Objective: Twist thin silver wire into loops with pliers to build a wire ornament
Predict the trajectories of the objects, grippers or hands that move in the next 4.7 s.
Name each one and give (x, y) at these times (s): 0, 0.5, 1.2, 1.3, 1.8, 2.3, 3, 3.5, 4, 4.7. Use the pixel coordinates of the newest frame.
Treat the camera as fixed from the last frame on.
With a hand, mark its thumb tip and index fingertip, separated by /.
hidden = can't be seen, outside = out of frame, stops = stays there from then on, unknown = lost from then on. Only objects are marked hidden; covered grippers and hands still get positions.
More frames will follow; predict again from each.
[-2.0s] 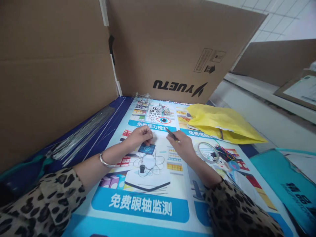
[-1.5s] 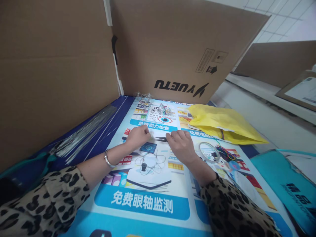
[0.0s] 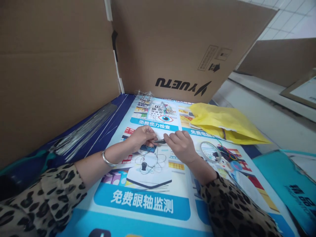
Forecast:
right hand: (169, 139)/(165, 136) (169, 139)/(165, 136) (169, 139)/(165, 137) (168, 139)/(165, 137) (167, 140)/(165, 137) (168, 141)/(166, 142) (166, 144)/(167, 146) (167, 142)/(169, 142) (170, 142)/(169, 142) (168, 141)/(164, 137)

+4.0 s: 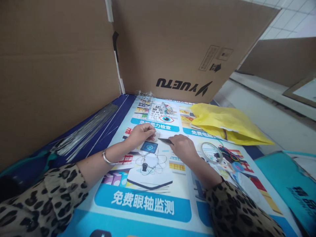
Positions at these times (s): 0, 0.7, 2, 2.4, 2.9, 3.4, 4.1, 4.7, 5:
needle-nose pliers: (167, 141) (162, 141) (162, 143) (163, 142) (165, 145) (165, 146) (170, 145) stops
short silver wire piece: (157, 134) (155, 138) (155, 139) (156, 138) (158, 140) (159, 141) (160, 139) hidden hidden
left hand: (157, 130)/(155, 133) (154, 133)/(152, 136) (155, 135)/(153, 137) (155, 133)/(154, 136) (158, 137)/(157, 139) (157, 138)/(157, 140) (158, 138)/(157, 140) (156, 153)/(157, 157) (150, 160)/(156, 163)
right hand: (171, 142)/(170, 142) (169, 141)/(165, 137) (167, 141)/(166, 139) (169, 142)/(168, 145) (164, 148)/(168, 149) (165, 148)/(167, 148) (169, 147)/(171, 147) stops

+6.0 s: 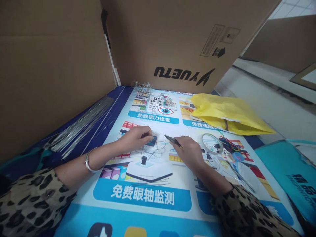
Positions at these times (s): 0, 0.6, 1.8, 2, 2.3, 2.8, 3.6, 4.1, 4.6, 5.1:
needle-nose pliers: (173, 140) (169, 143) (168, 143) (168, 142) (168, 142) (168, 142) (162, 144) stops
right hand: (172, 143)/(173, 142) (173, 144)/(171, 142) (172, 144)/(170, 142) (171, 144)/(170, 143) (171, 144)/(170, 142) (169, 147)/(172, 143) (162, 149)/(169, 147) stops

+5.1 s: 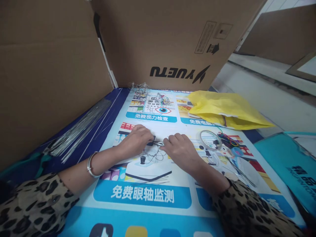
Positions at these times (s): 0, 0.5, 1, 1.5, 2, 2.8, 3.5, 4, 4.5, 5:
needle-nose pliers: (160, 144) (160, 143) (167, 144) (162, 143) (160, 142) (159, 142) stops
left hand: (147, 139)/(151, 143) (147, 140)/(151, 144) (148, 139)/(151, 143) (149, 140)/(152, 143) (147, 139)/(150, 143) (145, 140)/(149, 144) (147, 138)/(149, 141) (146, 141)/(148, 144) (148, 145)/(148, 150) (148, 146)/(149, 150)
right hand: (162, 147)/(168, 145) (161, 148)/(167, 146) (169, 148)/(173, 143) (164, 148)/(169, 144) (162, 146)/(168, 144) (161, 146)/(167, 144) (162, 147)/(167, 144) (163, 147)/(168, 145) stops

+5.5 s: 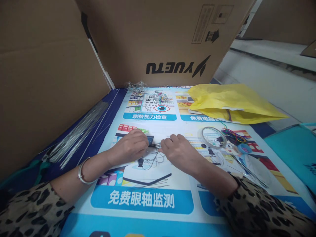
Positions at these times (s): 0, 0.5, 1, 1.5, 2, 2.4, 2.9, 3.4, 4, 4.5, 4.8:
needle-nose pliers: (157, 145) (157, 145) (157, 145) (163, 139) (161, 151) (163, 144) (164, 141) (160, 142) stops
right hand: (168, 146)/(167, 149) (167, 147)/(167, 150) (163, 147)/(166, 147) (165, 144)/(169, 142) (164, 154)/(170, 153) (167, 148)/(171, 145) (165, 146)/(168, 145) (163, 146)/(164, 147) (165, 144)/(164, 145) stops

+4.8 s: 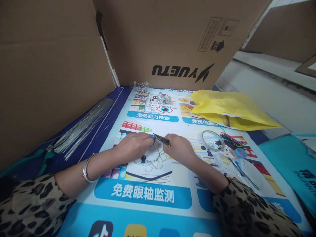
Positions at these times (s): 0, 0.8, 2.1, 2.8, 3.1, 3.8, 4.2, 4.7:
left hand: (148, 142)/(146, 148) (149, 143)/(145, 147) (148, 142)/(147, 146) (148, 143)/(147, 146) (149, 144)/(147, 147) (151, 147)/(151, 149) stops

